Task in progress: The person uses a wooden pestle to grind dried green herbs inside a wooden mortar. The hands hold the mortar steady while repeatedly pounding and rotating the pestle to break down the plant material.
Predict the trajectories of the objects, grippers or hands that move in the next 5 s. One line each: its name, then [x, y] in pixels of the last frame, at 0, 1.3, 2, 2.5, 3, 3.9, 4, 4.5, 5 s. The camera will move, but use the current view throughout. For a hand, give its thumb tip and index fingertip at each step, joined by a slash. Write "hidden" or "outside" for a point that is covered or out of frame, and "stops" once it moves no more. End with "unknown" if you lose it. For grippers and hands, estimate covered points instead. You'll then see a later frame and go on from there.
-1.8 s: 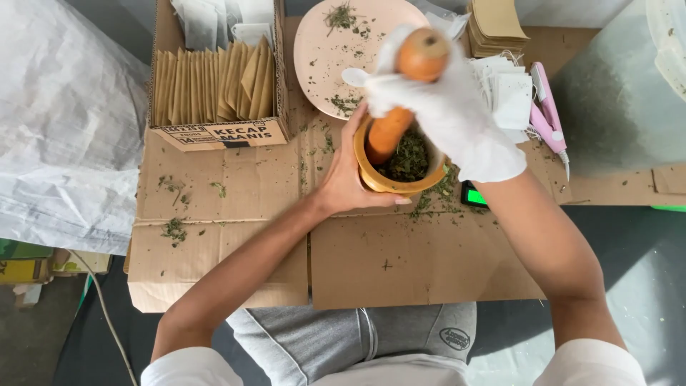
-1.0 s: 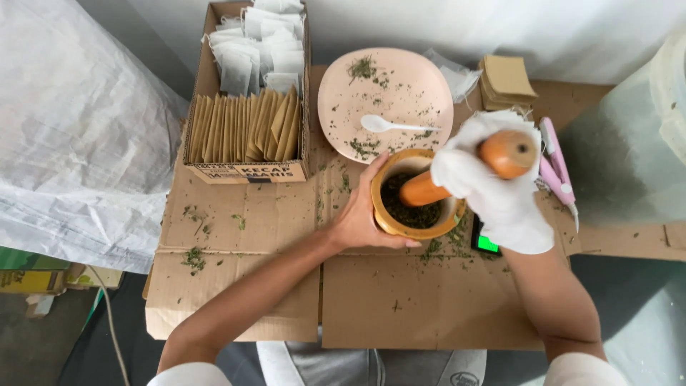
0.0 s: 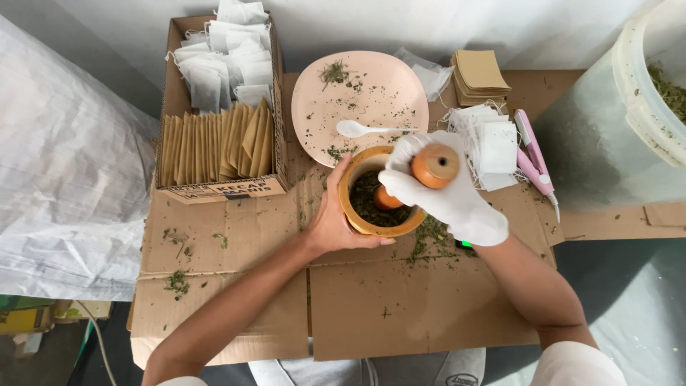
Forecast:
right hand: [399, 173]/[412, 185] [389, 180]/[398, 181] [405, 170]/[410, 175] [379, 173]/[393, 178] [380, 174]/[393, 184] [377, 164]/[397, 165] [382, 161]/[400, 161] stops

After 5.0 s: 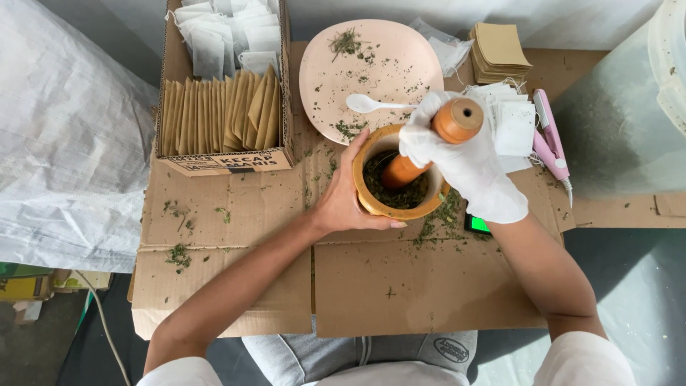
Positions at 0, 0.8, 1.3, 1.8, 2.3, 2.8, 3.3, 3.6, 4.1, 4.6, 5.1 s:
wooden mortar: [400, 175] [400, 174] [400, 175] [399, 172] [401, 171] [389, 157] stops
left hand: [400, 227]/[365, 127] [396, 227]/[362, 126] [398, 226]/[364, 125] [399, 226]/[364, 125] [396, 222]/[361, 122] [395, 209]/[349, 113] stops
right hand: [399, 138]/[411, 139] [416, 138]/[426, 138] [415, 137]/[425, 139] [419, 140]/[428, 142] [429, 140]/[443, 147] [407, 142]/[420, 138] [398, 155]/[415, 156] [411, 167]/[419, 159] [401, 153]/[420, 153] [405, 160]/[419, 158] [405, 159]/[421, 158]

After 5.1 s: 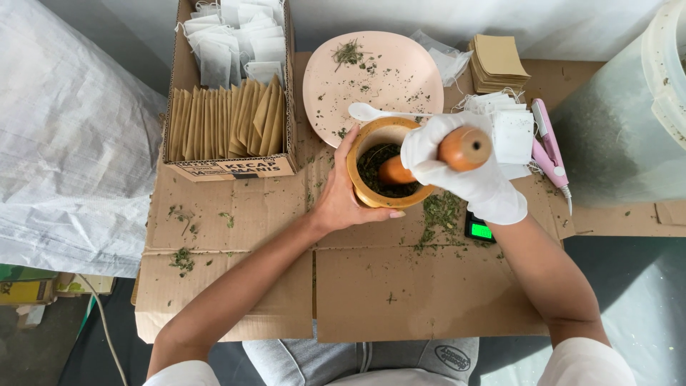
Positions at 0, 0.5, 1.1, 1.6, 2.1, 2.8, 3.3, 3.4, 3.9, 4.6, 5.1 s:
wooden pestle: [430, 161] [426, 159] [429, 160] [424, 159] [427, 157] [419, 164] [413, 157] [412, 159] [418, 155] [404, 166] [420, 151]
wooden mortar: [392, 164] [392, 164] [393, 164] [393, 166] [397, 172] [396, 177] [396, 176] [397, 177] [395, 175] [398, 180] [401, 182]
left hand: [398, 213]/[355, 121] [399, 214]/[354, 122] [398, 213]/[355, 123] [397, 217]/[357, 125] [400, 222]/[364, 127] [402, 225]/[370, 133] [401, 227]/[373, 138] [402, 226]/[375, 137] [399, 226]/[375, 139] stops
right hand: [406, 163]/[422, 163] [403, 160]/[416, 161] [400, 159]/[415, 161] [399, 166]/[414, 163] [402, 147]/[415, 155] [397, 150]/[414, 164] [389, 136]/[404, 153] [385, 148]/[402, 160] [390, 144]/[406, 156] [382, 144]/[398, 158] [390, 144]/[401, 155]

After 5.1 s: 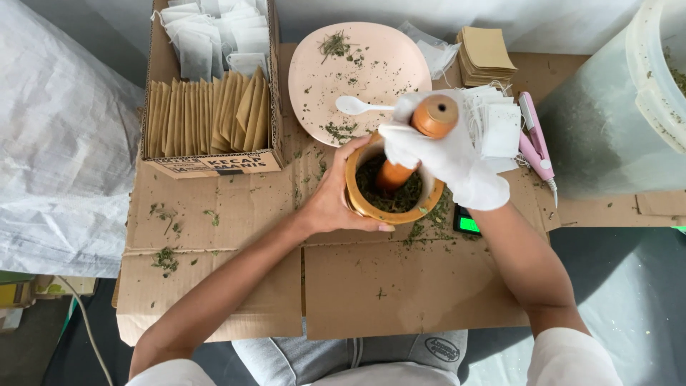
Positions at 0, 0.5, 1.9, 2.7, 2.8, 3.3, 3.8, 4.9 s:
wooden pestle: [414, 147] [421, 170] [404, 170] [434, 158] [422, 155] [405, 170] [421, 157] [425, 154]
right hand: [382, 141]/[394, 152] [384, 167]/[401, 180] [375, 158]/[384, 167] [414, 137]/[433, 151] [393, 135]/[405, 149] [384, 149]/[396, 161] [398, 142]/[406, 153] [413, 144]/[423, 154]

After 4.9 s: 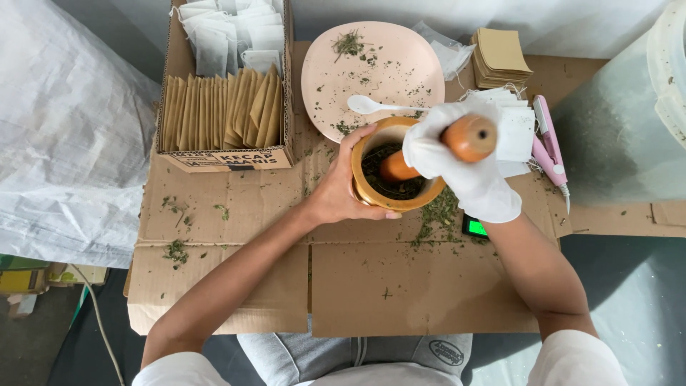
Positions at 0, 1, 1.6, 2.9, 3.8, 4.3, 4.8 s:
wooden pestle: [433, 153] [431, 145] [412, 159] [430, 163] [430, 163] [418, 169] [407, 165]
right hand: [422, 142]/[431, 153] [418, 128]/[431, 145] [400, 151]/[412, 157] [407, 141]/[424, 153] [412, 141]/[420, 164] [379, 170]/[400, 173] [380, 165]/[398, 165]

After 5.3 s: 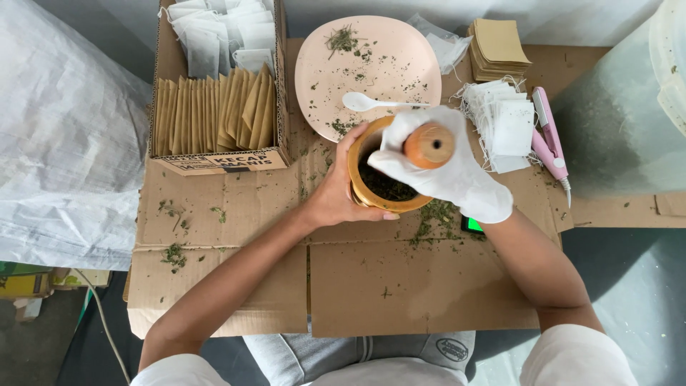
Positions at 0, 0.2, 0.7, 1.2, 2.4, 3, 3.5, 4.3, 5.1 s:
wooden pestle: [413, 153] [408, 152] [417, 130] [427, 126] [417, 150] [420, 149] [427, 151] [420, 153] [428, 155]
right hand: [382, 153]/[398, 154] [379, 144]/[389, 144] [398, 106]/[405, 105] [409, 101]/[427, 109] [412, 132]/[427, 140] [405, 132]/[422, 143] [383, 157]/[401, 158] [392, 148]/[405, 155] [396, 150]/[412, 157]

